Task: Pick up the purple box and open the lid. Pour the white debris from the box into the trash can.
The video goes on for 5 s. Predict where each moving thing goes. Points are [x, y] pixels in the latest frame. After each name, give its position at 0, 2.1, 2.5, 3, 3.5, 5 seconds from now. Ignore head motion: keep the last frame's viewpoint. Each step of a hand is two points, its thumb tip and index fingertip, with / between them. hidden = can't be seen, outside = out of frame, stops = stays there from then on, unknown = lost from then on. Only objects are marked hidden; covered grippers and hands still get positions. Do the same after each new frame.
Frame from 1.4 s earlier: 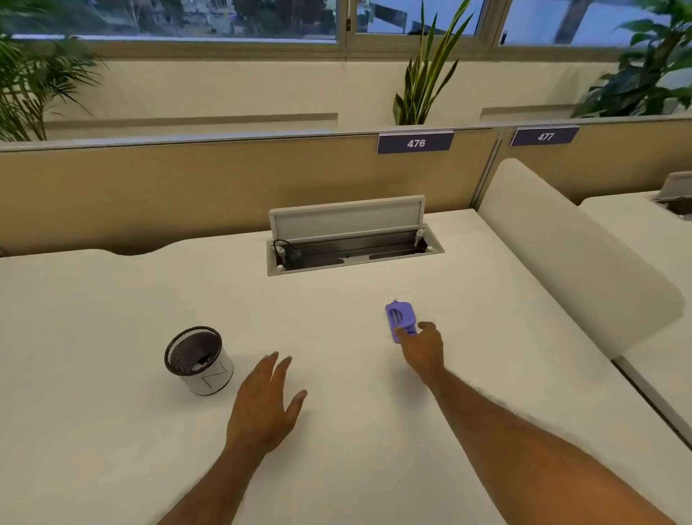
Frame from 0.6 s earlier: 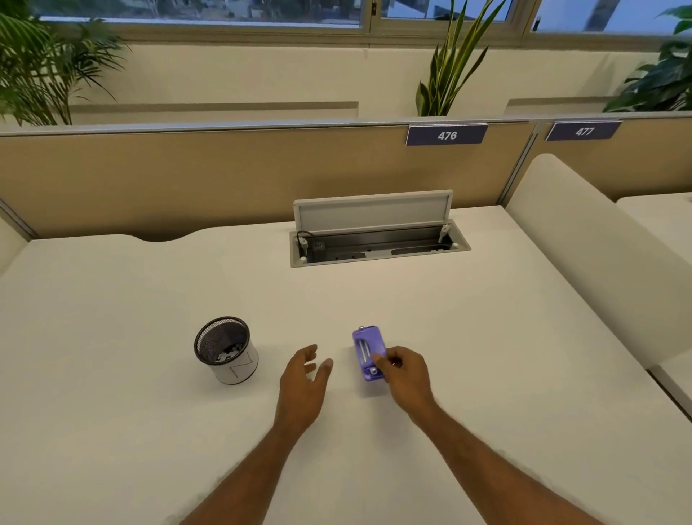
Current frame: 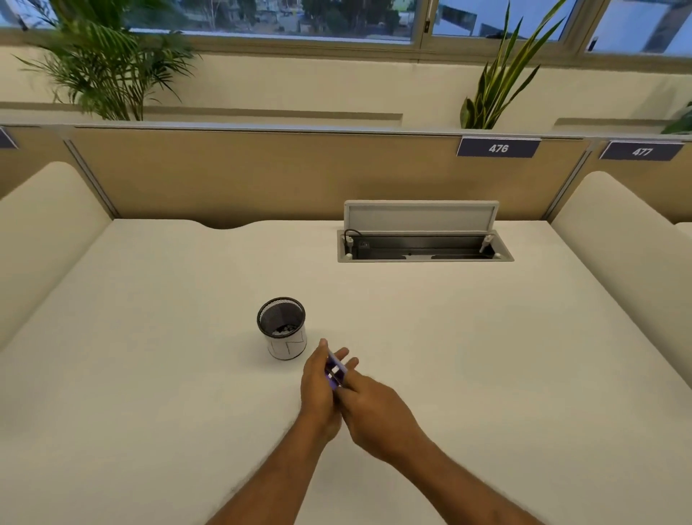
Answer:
purple box (hole punch): [335, 371] [259, 330] [264, 332] [249, 314] [243, 302] [251, 298]
clear plastic lid: hidden [246, 325] [244, 297] [287, 294] [335, 349] [341, 366]
left hand: [325, 343]/[337, 344] [254, 323]/[266, 318] [246, 314]/[262, 305] [197, 298]/[240, 286] [214, 284]/[234, 281] [230, 275]/[249, 277]
right hand: [338, 405]/[330, 389] [256, 340]/[261, 328] [260, 284]/[266, 303] [305, 268]/[292, 280] [341, 349]/[341, 348] [265, 300]/[259, 290]

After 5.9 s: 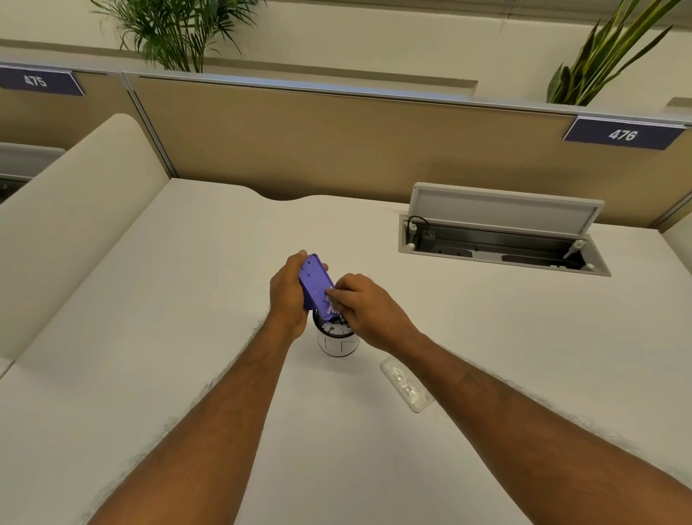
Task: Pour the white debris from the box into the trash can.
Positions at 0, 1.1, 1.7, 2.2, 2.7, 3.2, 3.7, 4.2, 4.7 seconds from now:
purple box (hole punch): [318, 287] [325, 286] [335, 285] [337, 286] [340, 288] [339, 283] [339, 286] [322, 283] [316, 291]
left hand: [302, 256]/[315, 261] [312, 257]/[319, 262] [330, 256]/[334, 257] [340, 257]/[338, 257] [349, 260]/[347, 259] [336, 254]/[338, 253] [338, 255]/[341, 253] [305, 251]/[320, 254] [288, 259]/[314, 265]
right hand: [337, 303]/[331, 291] [338, 312]/[337, 310] [343, 320]/[334, 313] [348, 320]/[334, 311] [349, 320]/[335, 305] [354, 326]/[339, 307] [356, 317]/[347, 304] [392, 331]/[391, 328] [392, 393]/[406, 354]

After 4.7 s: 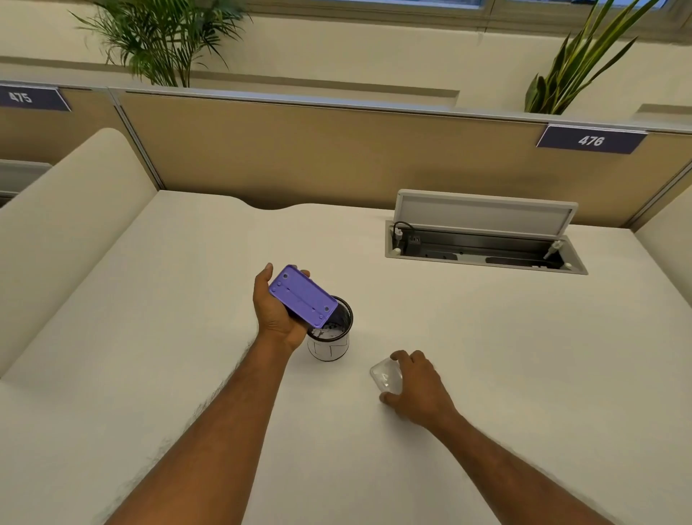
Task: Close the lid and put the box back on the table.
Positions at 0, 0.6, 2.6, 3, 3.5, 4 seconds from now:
purple box (hole punch): [303, 297] [314, 297] [352, 325] [353, 331] [386, 324] [404, 344]
clear plastic lid: [389, 378] [403, 326] [354, 318] [354, 320] hidden hidden
left hand: [275, 265]/[301, 270] [283, 269]/[311, 272] [328, 301]/[345, 294] [332, 301]/[348, 295] [359, 306]/[361, 298] [390, 338]/[393, 325]
right hand: [380, 394]/[394, 356] [394, 330]/[392, 320] [357, 333]/[348, 301] [362, 347]/[357, 311] [393, 325]/[391, 321] [410, 350]/[402, 341]

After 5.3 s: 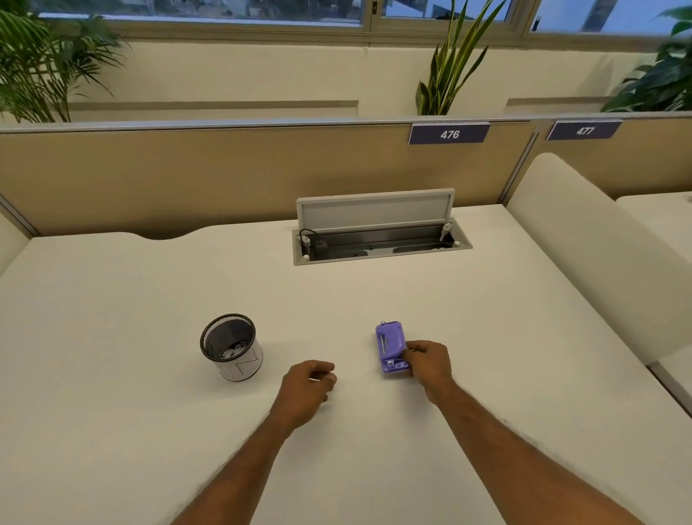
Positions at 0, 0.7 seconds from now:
purple box (hole punch): [391, 346] [417, 337]
left hand: [332, 376]/[333, 368] [314, 378]/[316, 369]
right hand: [401, 356]/[396, 351] [428, 342]/[427, 337]

